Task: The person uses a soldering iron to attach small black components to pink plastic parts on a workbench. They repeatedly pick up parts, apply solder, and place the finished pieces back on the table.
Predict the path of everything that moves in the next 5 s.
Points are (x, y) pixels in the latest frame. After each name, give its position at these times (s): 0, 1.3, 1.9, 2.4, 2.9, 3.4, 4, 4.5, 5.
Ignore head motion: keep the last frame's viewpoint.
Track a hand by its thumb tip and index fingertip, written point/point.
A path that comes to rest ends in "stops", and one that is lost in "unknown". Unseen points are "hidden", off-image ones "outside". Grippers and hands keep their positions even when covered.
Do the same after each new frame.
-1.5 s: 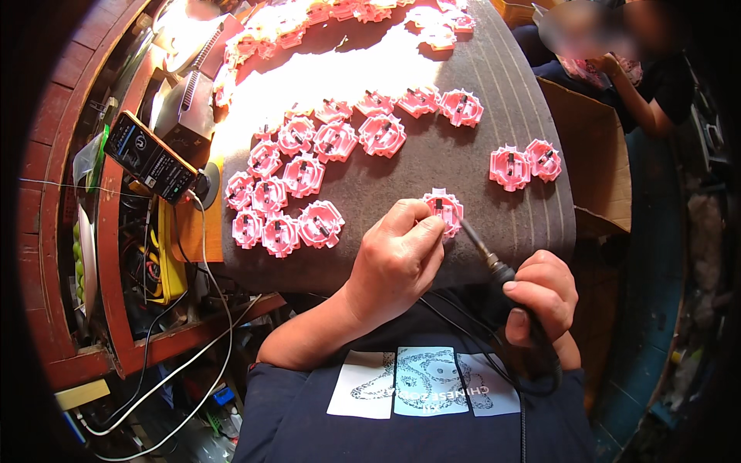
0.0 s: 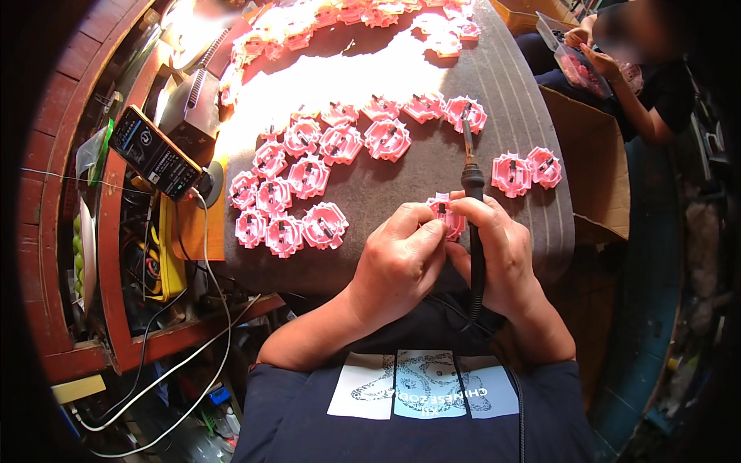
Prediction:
black soldering iron: (472, 182) (488, 173) (487, 175) (491, 181) (549, 152) (503, 206) (501, 199) (489, 192) (488, 218)
pink plastic part: (446, 216) (452, 211) (451, 213) (458, 207) (511, 175) stops
pink plastic part: (465, 115) (465, 115) (465, 115) (465, 115) (465, 164) (462, 217) (465, 220) (460, 213) (459, 214)
thin solder wire: (106, 184) hidden hidden hidden (60, 181) (76, 182) (95, 187) (98, 187) (105, 185)
right hand: (448, 243)/(452, 200) (473, 230)/(478, 196) (470, 233)/(474, 199) (472, 230)/(472, 197) (516, 199)/(530, 158) (465, 251)/(483, 229) (481, 239)/(484, 226) (471, 237)/(476, 217) (461, 259)/(468, 242)

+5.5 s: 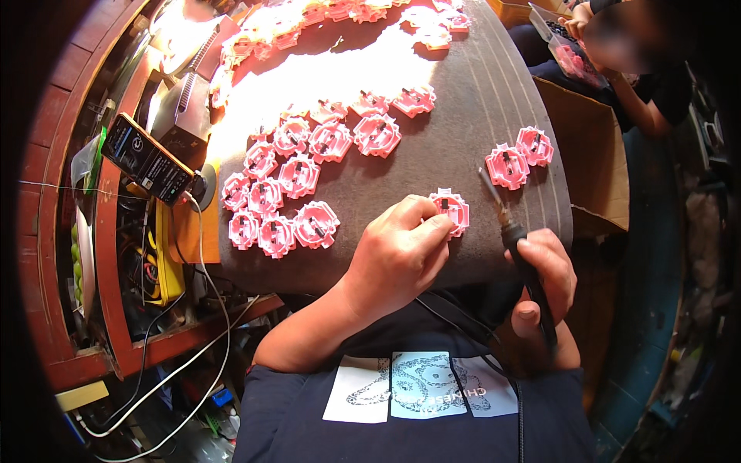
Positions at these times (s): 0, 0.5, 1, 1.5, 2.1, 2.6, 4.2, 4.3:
black soldering iron: (513, 235) (500, 278) (498, 279) (512, 245) (506, 196) (478, 176) (466, 171) (464, 171)
pink plastic part: (449, 213) (450, 212) (450, 211) (450, 212) (450, 212) (450, 211) (494, 160) (494, 160)
pink plastic part: (376, 135) (376, 135) (376, 135) (376, 135) (376, 135) (376, 135) (429, 190) (429, 191)
thin solder wire: (102, 191) (106, 191) (107, 191) (104, 191) (104, 189) (102, 188) (82, 193) (83, 194)
left hand: (443, 236)/(454, 224) (443, 236)/(452, 222) (442, 236)/(452, 224) (442, 237)/(451, 223) (440, 236)/(454, 221) (442, 236)/(454, 220) (433, 232)/(441, 202) (433, 232)/(442, 203)
right hand: (513, 309)/(522, 243) (501, 307)/(501, 289) (502, 307)/(501, 290) (498, 281)/(513, 257) (476, 242)/(485, 215) (453, 240)/(457, 199) (449, 225)/(441, 193) (449, 225)/(441, 194)

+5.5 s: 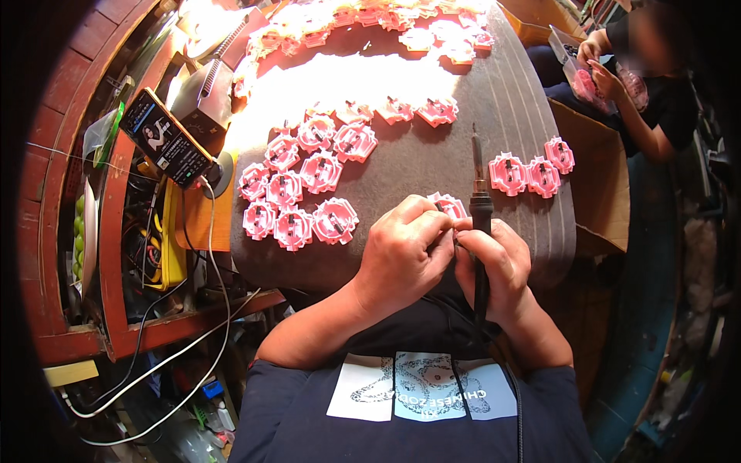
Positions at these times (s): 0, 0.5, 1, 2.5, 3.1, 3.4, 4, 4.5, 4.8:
black soldering iron: (480, 207) (508, 224) (496, 273) (483, 182) (476, 180) (476, 178) (518, 173) (489, 188) (489, 184)
pink plastic part: (447, 210) (448, 214) (448, 214) (450, 213) (449, 213) (450, 215) (496, 173) stops
pink plastic part: (438, 111) (438, 111) (438, 111) (438, 111) (438, 111) (438, 111) (445, 166) (454, 205) (455, 205)
thin solder wire: (106, 167) (111, 162) (111, 158) (111, 160) (106, 159) (100, 157) (85, 159) (92, 160) (97, 160)
left hand: (450, 233)/(453, 223) (449, 233)/(445, 229) (444, 227)/(445, 224) (446, 231)/(447, 225) (445, 232)/(445, 224) (430, 194)/(432, 181) (441, 188)/(438, 182) (442, 238)/(454, 220) (447, 241)/(463, 219)
right hand: (457, 250)/(460, 232) (490, 304)/(509, 234) (494, 302)/(494, 285) (457, 240)/(464, 198) (457, 232)/(459, 197) (459, 230)/(459, 194) (482, 221)/(495, 187) (465, 233)/(466, 204) (465, 233)/(470, 205)

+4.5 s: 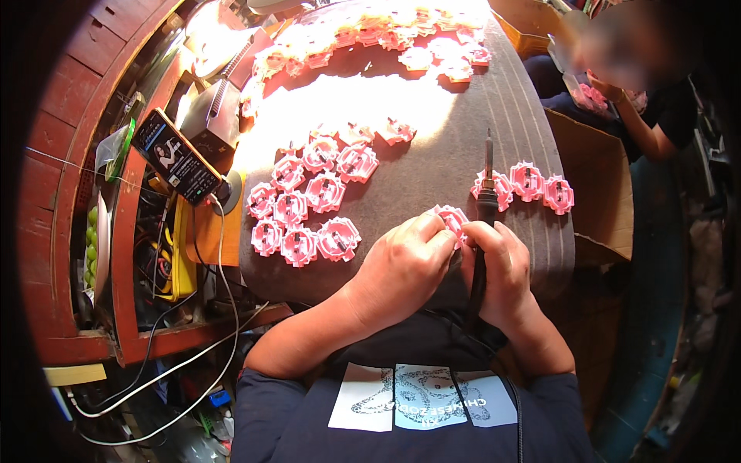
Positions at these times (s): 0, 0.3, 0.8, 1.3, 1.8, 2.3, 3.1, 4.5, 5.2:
black soldering iron: (486, 205) (486, 201) (487, 230) (499, 229) (497, 284) (495, 287) (509, 229) (473, 195) (489, 217)
pink plastic part: (338, 238) (338, 238) (338, 238) (338, 238) (338, 238) (338, 238) (338, 238) (338, 238) (425, 243)
thin solder wire: (106, 176) (111, 177) (116, 182) (119, 179) (122, 177) (124, 178) (124, 179) (117, 181) (116, 182)
left hand: (442, 254)/(453, 236) (447, 257)/(462, 236) (453, 246)/(457, 237) (449, 246)/(453, 238) (448, 245)/(449, 238) (448, 246)/(448, 239) (449, 246)/(448, 238) (395, 256)/(397, 235) (431, 281)/(431, 254)
right hand: (464, 249)/(463, 222) (464, 249)/(466, 222) (459, 269)/(465, 254) (463, 295)/(479, 242) (497, 312)/(501, 293) (497, 312)/(497, 295) (485, 267)/(491, 243) (456, 250)/(458, 216) (458, 266)/(468, 237)

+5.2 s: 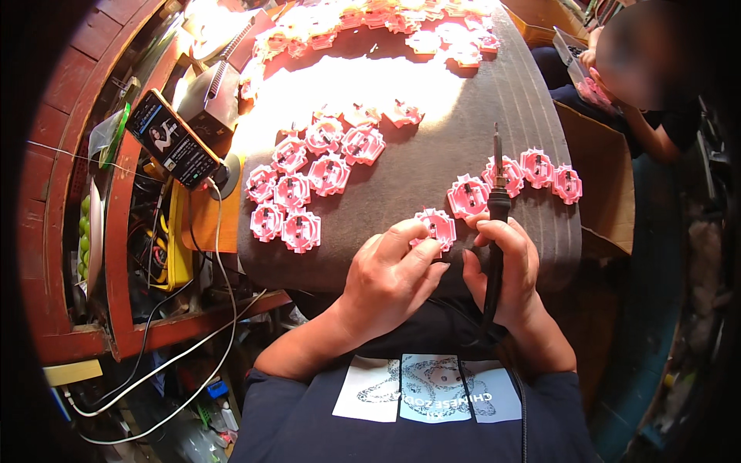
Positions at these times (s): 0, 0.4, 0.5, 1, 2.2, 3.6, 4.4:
black soldering iron: (499, 204) (502, 209) (495, 205) (474, 197) (474, 223) (484, 286) (494, 217)
left hand: (437, 268)/(439, 240) (394, 255)/(419, 234) (405, 257)/(415, 231) (430, 257)/(431, 221) (436, 245)/(440, 234) (431, 240)/(434, 237) (432, 240)/(434, 236)
right hand: (465, 253)/(479, 224) (470, 254)/(480, 227) (467, 251)/(475, 224) (460, 242)/(456, 220) (447, 264)/(449, 243) (479, 313)/(477, 297) (476, 254)/(474, 234)

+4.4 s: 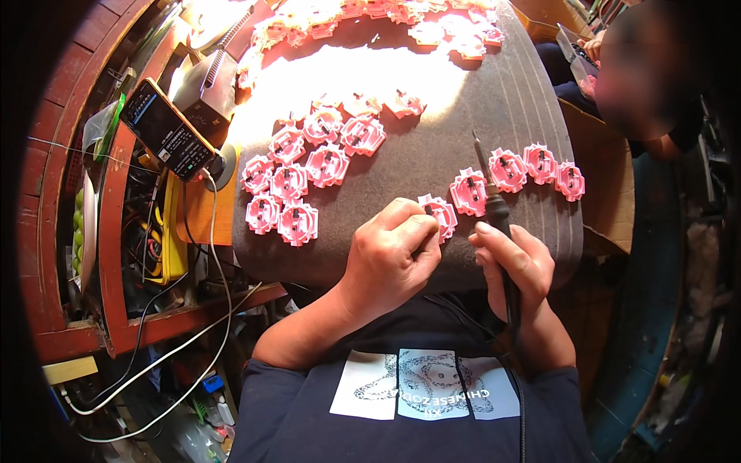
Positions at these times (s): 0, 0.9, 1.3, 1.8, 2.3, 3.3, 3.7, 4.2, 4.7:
black soldering iron: (497, 212) (457, 184) (458, 185) (458, 184) (506, 164) (471, 191) (475, 185) (470, 212) (491, 238)
pink plastic part: (437, 216) (437, 215) (438, 215) (430, 221) (478, 187) (491, 174) stops
pink plastic part: (326, 166) (326, 166) (326, 166) (326, 166) (420, 210) (436, 213) (438, 210) (436, 211) (436, 216)
thin solder wire: (106, 159) (107, 158) (107, 158) (97, 158) (89, 155) (99, 158) stops
right hand: (478, 249)/(476, 229) (447, 240)/(443, 199) (447, 240)/(443, 200) (445, 239)/(442, 201) (487, 206)/(491, 168) (448, 241)/(451, 211) (453, 230)/(463, 200) (445, 254)/(452, 235) (479, 311)/(502, 240)

